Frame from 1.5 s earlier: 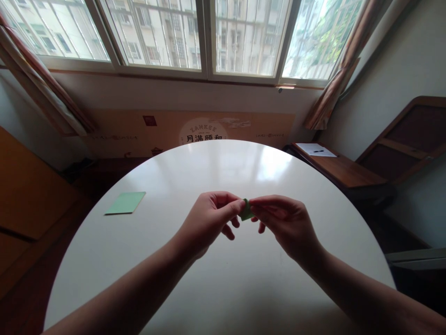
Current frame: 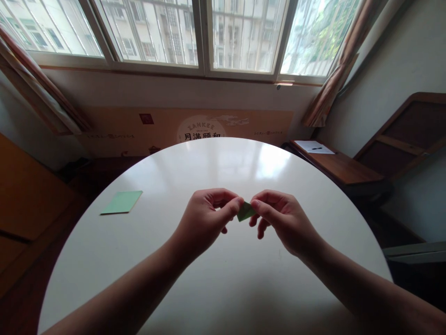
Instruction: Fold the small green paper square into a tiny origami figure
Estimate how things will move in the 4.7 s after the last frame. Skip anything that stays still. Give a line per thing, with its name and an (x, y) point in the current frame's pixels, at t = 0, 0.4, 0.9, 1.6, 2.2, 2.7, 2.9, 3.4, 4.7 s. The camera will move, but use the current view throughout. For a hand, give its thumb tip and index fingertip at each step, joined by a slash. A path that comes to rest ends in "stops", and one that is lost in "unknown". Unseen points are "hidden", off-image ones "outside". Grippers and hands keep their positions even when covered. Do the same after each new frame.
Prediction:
small folded green origami paper: (245, 211) (247, 215) (249, 220) (243, 215) (243, 215) (243, 212) (242, 215) (242, 217) (242, 220)
left hand: (244, 202)/(245, 210) (246, 209)/(247, 215) (248, 215)/(248, 220) (246, 207)/(240, 214) (246, 209)/(238, 216) (236, 208)/(239, 214) (237, 210)/(239, 213) (235, 213)/(236, 219) (234, 214)/(235, 220)
right hand: (251, 203)/(249, 211) (250, 207)/(250, 215) (248, 215)/(253, 220) (246, 209)/(248, 216) (245, 208)/(246, 215) (248, 207)/(248, 214) (248, 209)/(247, 216) (246, 214)/(244, 219) (250, 217)/(251, 225)

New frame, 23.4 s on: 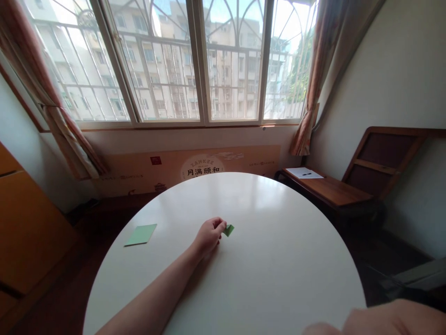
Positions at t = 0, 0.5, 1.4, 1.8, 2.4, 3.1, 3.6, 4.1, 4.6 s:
small folded green origami paper: (229, 230) (229, 229) (234, 228) (236, 227) (237, 227) (238, 224) stops
left hand: (228, 224)/(226, 231) (227, 222)/(227, 229) (234, 219)/(233, 230) (235, 222)/(236, 227) (235, 224)/(234, 225) (233, 225)/(237, 224) (234, 226)/(236, 225) (235, 226)/(243, 224) (235, 226)/(240, 224)

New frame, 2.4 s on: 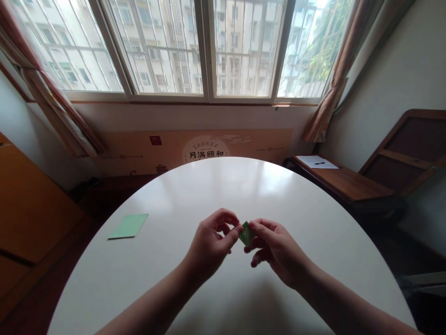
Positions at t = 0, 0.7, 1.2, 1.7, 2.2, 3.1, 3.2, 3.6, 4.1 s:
left hand: (243, 229)/(241, 229) (241, 230)/(245, 229) (241, 231)/(244, 230) (244, 233)/(255, 230) (243, 232)/(250, 229) (245, 234)/(247, 231) (245, 233)/(247, 231) (245, 233)/(246, 230) (246, 235)/(248, 225)
right hand: (248, 221)/(244, 233) (251, 224)/(245, 222) (253, 222)/(246, 220) (252, 223)/(245, 220) (248, 229)/(241, 220) (246, 231)/(238, 223) (245, 232)/(238, 223) (245, 231)/(239, 223) (250, 230)/(247, 224)

